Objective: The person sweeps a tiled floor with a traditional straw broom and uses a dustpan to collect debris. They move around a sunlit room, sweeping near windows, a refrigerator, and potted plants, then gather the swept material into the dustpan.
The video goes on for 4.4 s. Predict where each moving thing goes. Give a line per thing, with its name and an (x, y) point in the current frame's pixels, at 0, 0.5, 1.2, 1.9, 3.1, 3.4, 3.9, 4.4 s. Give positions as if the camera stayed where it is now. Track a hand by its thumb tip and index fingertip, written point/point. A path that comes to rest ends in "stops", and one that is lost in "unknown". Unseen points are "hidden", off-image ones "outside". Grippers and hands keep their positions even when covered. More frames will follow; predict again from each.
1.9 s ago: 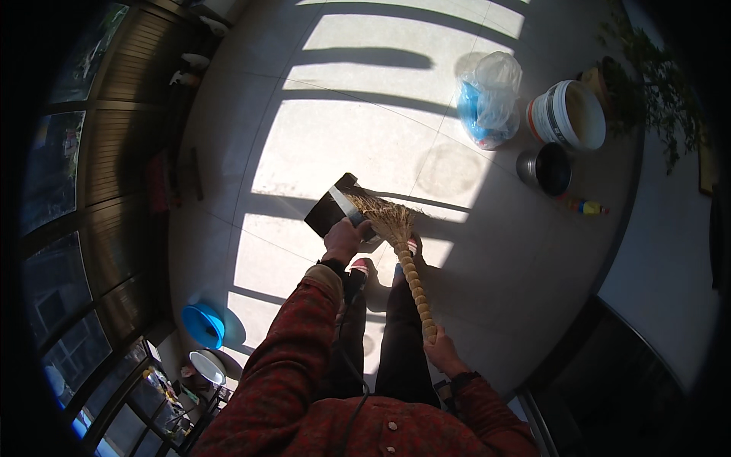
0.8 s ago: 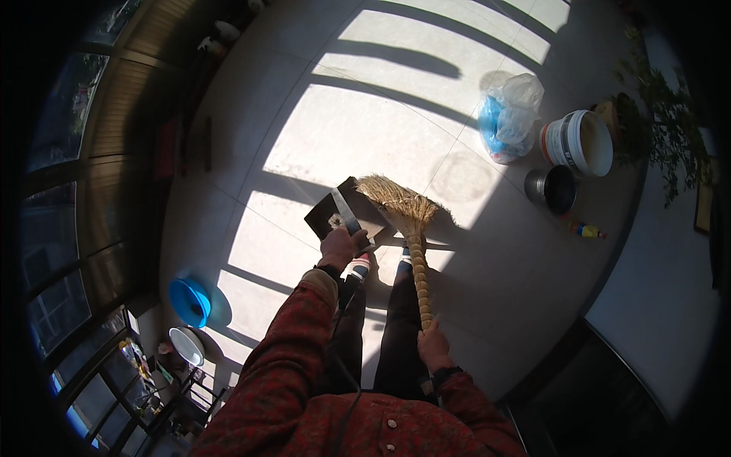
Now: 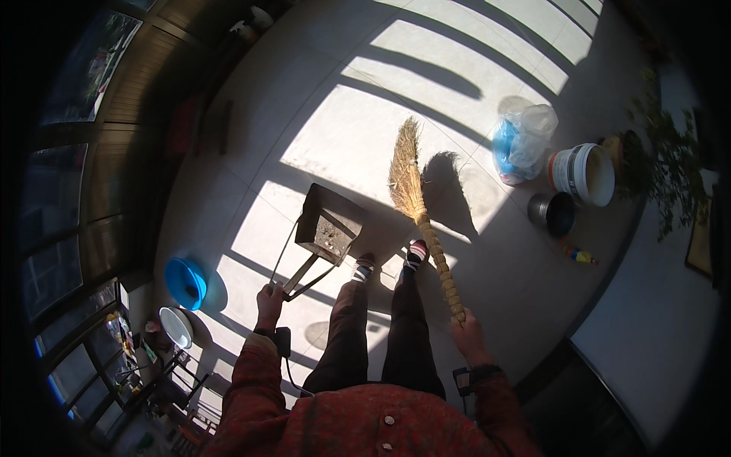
straw broom: (423, 223) (345, 266) (435, 161) (461, 214) (398, 214) (452, 216) (450, 226) (482, 212)
long-handled metal dustpan: (327, 228) (270, 268) (316, 259) (344, 236) (312, 254) (325, 249) (366, 226) (386, 213)
left hand: (280, 282)/(282, 293) (243, 321)/(256, 330) (271, 313)/(278, 326) (316, 271)/(309, 283) (296, 276)/(288, 286) (308, 270)/(299, 279) (360, 241)/(340, 247) (394, 223)/(371, 228)
right hand: (449, 323)/(452, 318) (407, 307)/(413, 303) (512, 217)/(513, 209) (505, 288)/(501, 268) (378, 242)/(379, 243) (438, 299)/(444, 290) (440, 312)/(458, 289) (455, 299)/(471, 279)

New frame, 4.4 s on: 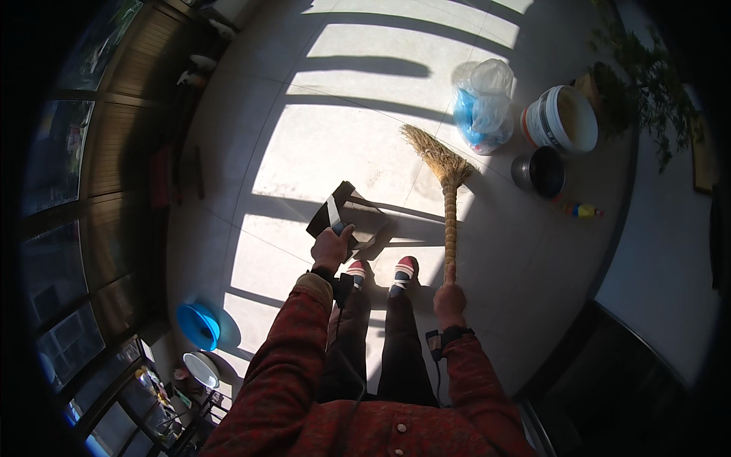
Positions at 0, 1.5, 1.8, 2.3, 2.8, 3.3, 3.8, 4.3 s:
straw broom: (450, 192) (435, 230) (424, 230) (367, 275) (463, 345) (496, 385) (544, 389) (528, 367)
long-handled metal dustpan: (345, 219) (318, 242) (308, 252) (307, 250) (314, 262) (379, 293) (472, 301) (530, 298)
left hand: (353, 227)/(336, 238) (311, 257)/(304, 271) (306, 259)/(296, 270) (308, 268)/(298, 278) (281, 281)/(279, 289) (352, 273)/(346, 278) (434, 282)/(420, 285) (517, 281)/(503, 284)
right hand: (443, 291)/(455, 266) (445, 327)/(460, 304) (418, 317)/(434, 297) (413, 362)/(417, 339) (437, 392)/(435, 392) (481, 393)/(475, 401) (495, 420)/(490, 417) (484, 404)/(477, 407)

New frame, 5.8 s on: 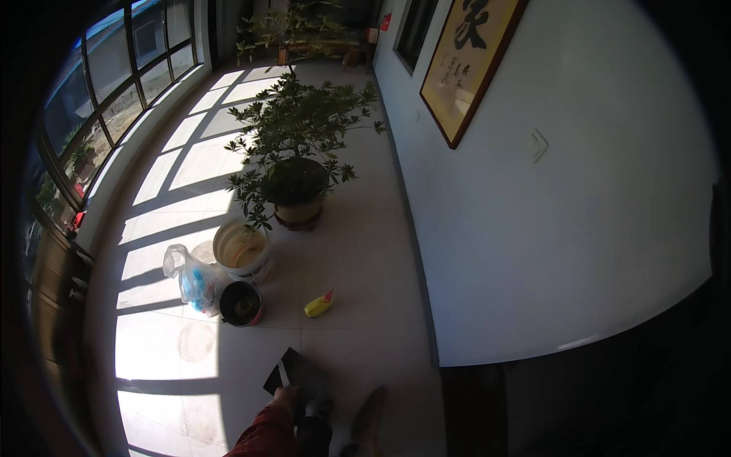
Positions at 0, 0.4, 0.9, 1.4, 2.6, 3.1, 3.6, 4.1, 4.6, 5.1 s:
straw broom: (368, 434) (368, 425) (377, 424) (392, 370) (196, 320) (166, 283) (185, 246) (163, 260) (205, 220) (159, 271)
left hand: (299, 387)/(287, 394) (298, 380)/(289, 385) (273, 387)/(270, 388) outside unknown
right hand: (408, 406)/(413, 416) (407, 399)/(412, 408) (395, 418)/(403, 424) (378, 452)/(389, 453) (202, 362)/(208, 360) (150, 297)/(156, 300) (146, 249)/(155, 250) (149, 231)/(153, 233) (162, 213)/(165, 216) (107, 274)/(114, 279)

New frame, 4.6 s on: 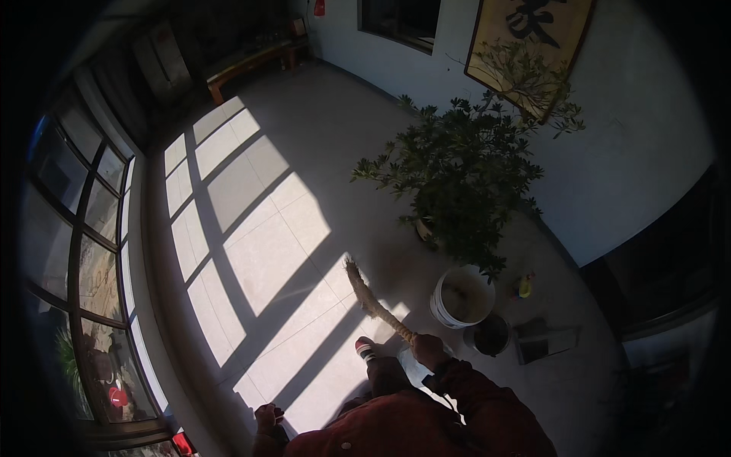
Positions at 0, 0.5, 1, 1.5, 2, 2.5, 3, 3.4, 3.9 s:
straw broom: (377, 308) (410, 392) (494, 431) (542, 424) (585, 382) (574, 311) (572, 276) (572, 276) hidden
left hand: (273, 404)/(276, 406) (321, 382)/(321, 383) (402, 386)/(398, 388) (490, 375)/(486, 377) (502, 376)/(498, 379) (541, 387)/(539, 389) (580, 406)/(578, 407) (582, 407)/(576, 410) (598, 453)/(598, 450)
right hand: (413, 345)/(417, 345) (477, 443)/(479, 436) outside outside (624, 390)/(626, 388) (620, 304)/(619, 303) (617, 267)/(616, 267) (603, 329)/(603, 329) (581, 371)/(578, 368)

